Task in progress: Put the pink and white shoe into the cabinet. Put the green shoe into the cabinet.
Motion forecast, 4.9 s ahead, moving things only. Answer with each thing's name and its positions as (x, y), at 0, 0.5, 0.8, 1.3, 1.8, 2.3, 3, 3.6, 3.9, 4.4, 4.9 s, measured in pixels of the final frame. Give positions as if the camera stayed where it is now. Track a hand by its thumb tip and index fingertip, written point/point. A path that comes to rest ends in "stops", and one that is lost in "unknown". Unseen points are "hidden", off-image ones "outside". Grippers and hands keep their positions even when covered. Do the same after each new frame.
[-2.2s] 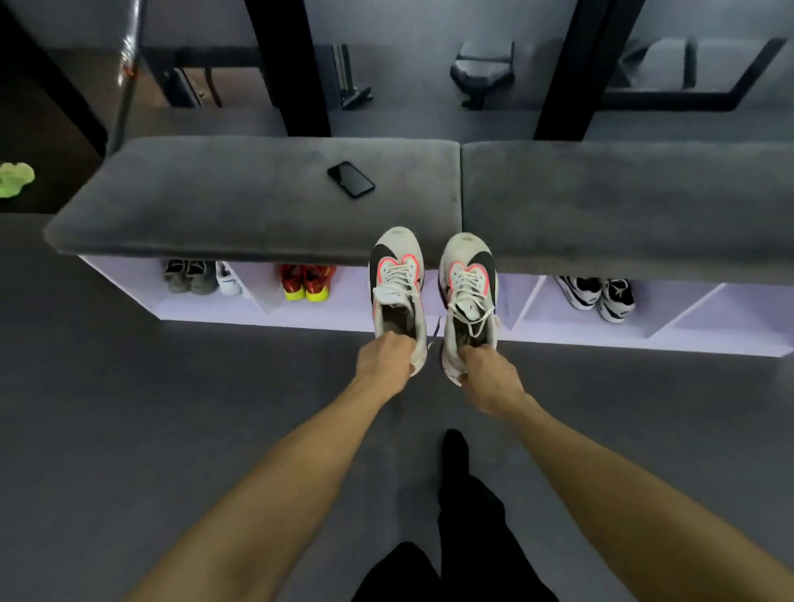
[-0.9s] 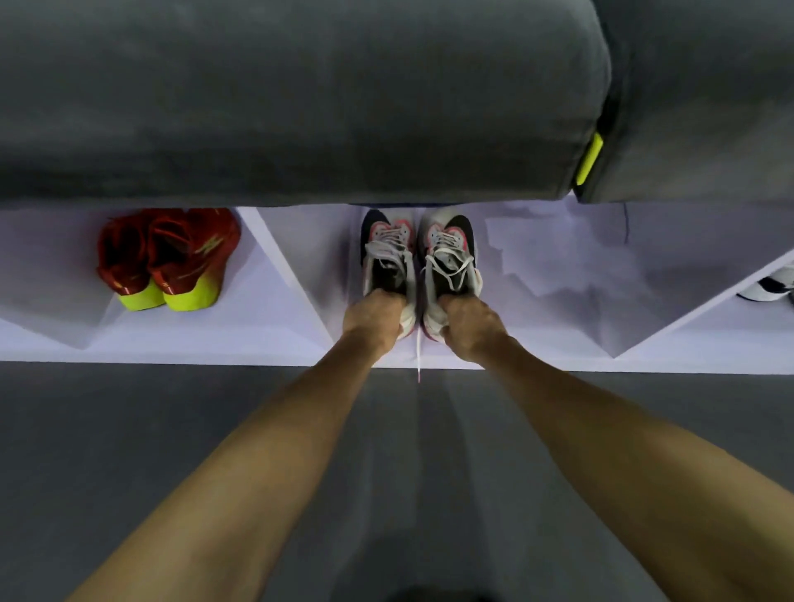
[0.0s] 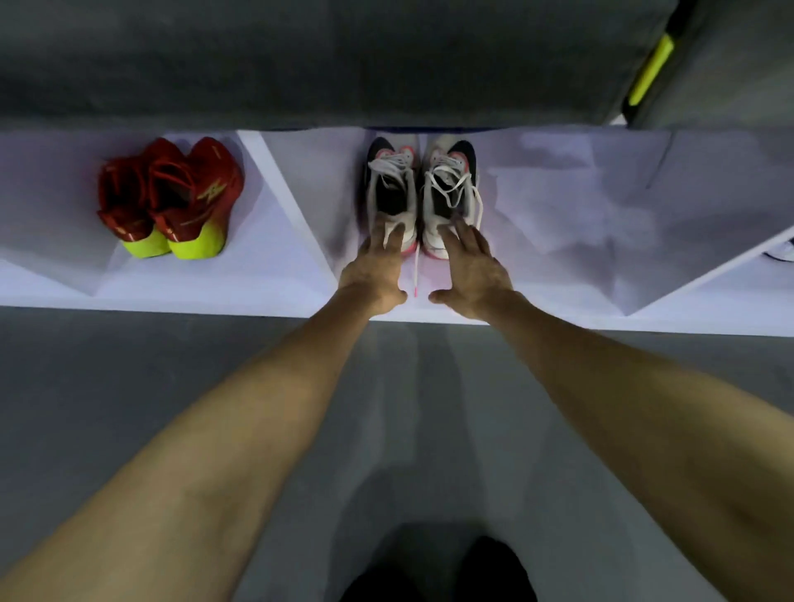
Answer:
left hand: (403, 307)/(401, 234) outside/(395, 448) unknown
right hand: (434, 305)/(446, 233) outside/(508, 450) unknown

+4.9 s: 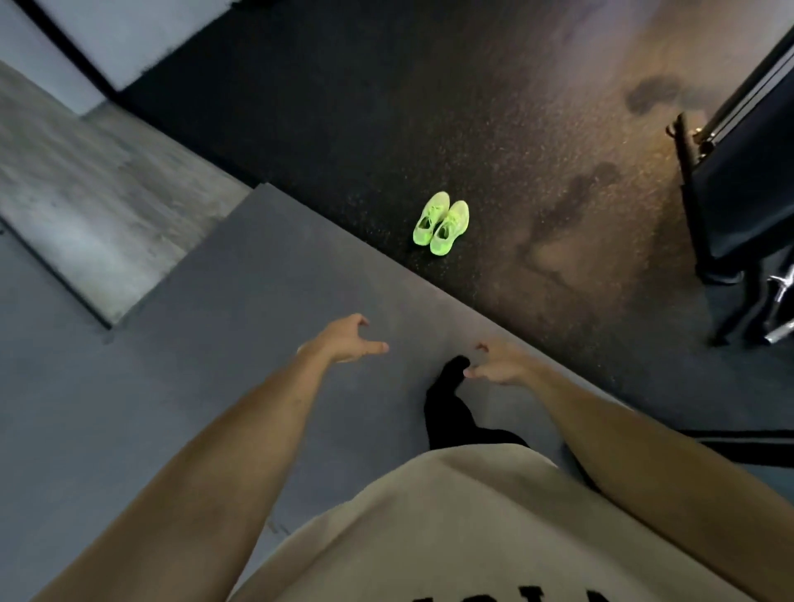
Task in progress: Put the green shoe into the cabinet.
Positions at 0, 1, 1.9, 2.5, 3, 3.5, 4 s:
neon green shoe: (431, 218) (431, 218) (431, 215) (434, 195) (445, 99) (465, 50) (524, 78)
neon green shoe: (449, 228) (449, 228) (451, 224) (456, 210) (474, 110) (506, 51) (542, 105)
left hand: (389, 345)/(367, 324) (418, 117)/(413, 117) (422, 233)/(422, 232) (426, 211)/(423, 211) (434, 112)/(429, 114) (441, 64)/(440, 65) (467, 80)/(470, 88)
right hand: (463, 372)/(474, 345) (445, 132)/(466, 132) (430, 239)/(437, 237) (441, 219)/(440, 220) (453, 118)/(451, 120) (475, 63)/(474, 64) (477, 100)/(473, 105)

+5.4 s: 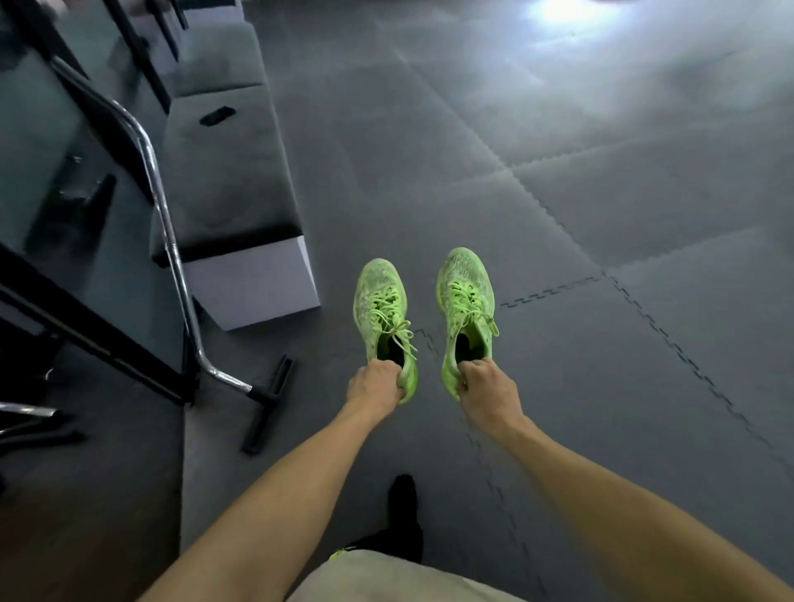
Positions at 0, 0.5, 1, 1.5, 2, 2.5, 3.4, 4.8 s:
neon green shoe: (385, 325) (435, 195) (461, 109) (451, 58) (435, 22) (405, 6) outside (313, 49)
neon green shoe: (466, 318) (489, 189) (500, 102) (486, 48) (465, 11) outside outside (311, 40)
left hand: (402, 389)/(394, 384) (444, 233)/(438, 233) (467, 142)/(466, 144) (453, 81)/(454, 84) (444, 44)/(441, 45) (413, 24)/(413, 26) (368, 5)/(366, 8) (332, 53)/(331, 56)
right hand: (469, 383)/(468, 387) (492, 228)/(490, 228) (504, 133)/(503, 136) (488, 74)/(488, 71) (470, 35)/(470, 32) (438, 16)/(438, 14) outside (328, 44)/(328, 47)

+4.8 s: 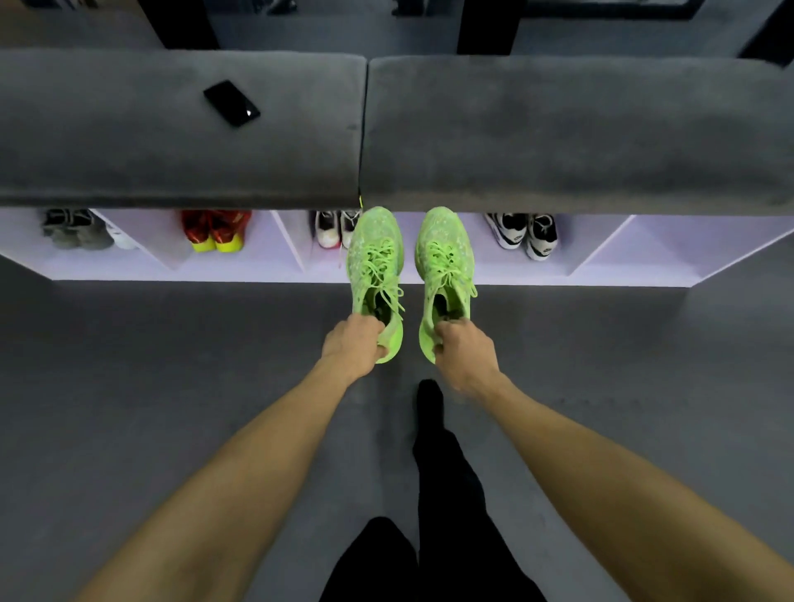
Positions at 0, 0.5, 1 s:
neon green shoe: (376, 279) (385, 279) (388, 254)
neon green shoe: (445, 279) (429, 284) (419, 255)
left hand: (384, 349)/(374, 344) (393, 323)/(385, 322) (395, 290)/(390, 284)
right hand: (446, 346)/(444, 345) (432, 325)/(430, 325) (421, 288)/(418, 286)

